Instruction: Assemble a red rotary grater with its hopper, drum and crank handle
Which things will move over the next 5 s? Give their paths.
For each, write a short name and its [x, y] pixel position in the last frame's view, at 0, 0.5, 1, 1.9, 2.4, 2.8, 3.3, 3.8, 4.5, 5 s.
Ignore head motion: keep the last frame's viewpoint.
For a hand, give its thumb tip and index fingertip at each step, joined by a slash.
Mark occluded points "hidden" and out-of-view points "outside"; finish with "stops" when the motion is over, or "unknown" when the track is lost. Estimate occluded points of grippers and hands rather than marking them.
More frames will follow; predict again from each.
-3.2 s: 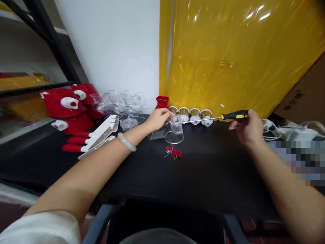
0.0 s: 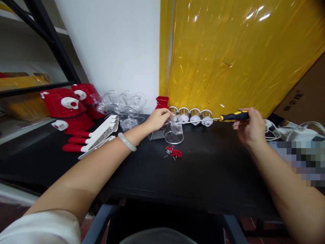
right hand: [251, 108]/[241, 111] [259, 107]/[242, 114] [245, 116]/[241, 112] [247, 108]/[246, 115] [255, 108]/[241, 113] [245, 113]/[238, 112] [251, 108]/[243, 113] [257, 107]/[242, 114] [248, 108]/[241, 115] [253, 108]/[242, 115]

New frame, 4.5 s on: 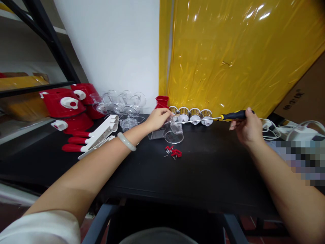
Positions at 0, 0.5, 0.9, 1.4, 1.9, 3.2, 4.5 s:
right hand: [248, 107]/[241, 114] [253, 107]/[242, 115] [255, 108]/[243, 115] [257, 111]/[240, 113] [253, 108]/[242, 113] [255, 107]/[240, 114] [249, 111]/[240, 112]

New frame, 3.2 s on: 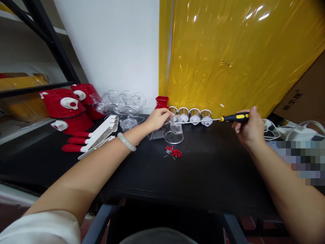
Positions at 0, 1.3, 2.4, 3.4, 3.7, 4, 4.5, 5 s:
right hand: [255, 107]/[239, 114] [249, 111]/[240, 112] [250, 112]/[237, 113] [246, 114]/[239, 112] [247, 108]/[240, 115] [251, 112]/[237, 113] [245, 111]/[239, 112] [249, 112]/[237, 113]

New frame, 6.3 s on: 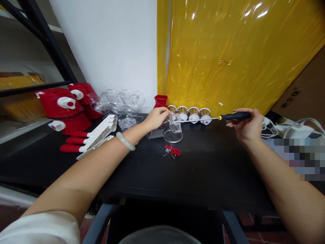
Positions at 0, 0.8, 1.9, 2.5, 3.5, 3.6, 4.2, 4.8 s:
right hand: [254, 108]/[237, 112] [248, 105]/[236, 113] [246, 114]/[237, 111] [250, 105]/[240, 114] [244, 111]/[239, 111] [243, 109]/[239, 111] [247, 113]/[238, 111] [245, 106]/[236, 111]

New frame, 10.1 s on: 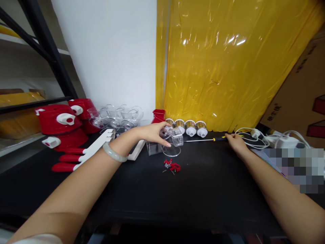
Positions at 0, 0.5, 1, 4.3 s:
clear plastic grater hopper: [169, 142] [173, 129] [173, 130] [174, 133]
left hand: [170, 145]/[173, 127] [175, 132]/[170, 120] [177, 135]/[166, 125] [73, 114]/[45, 103]

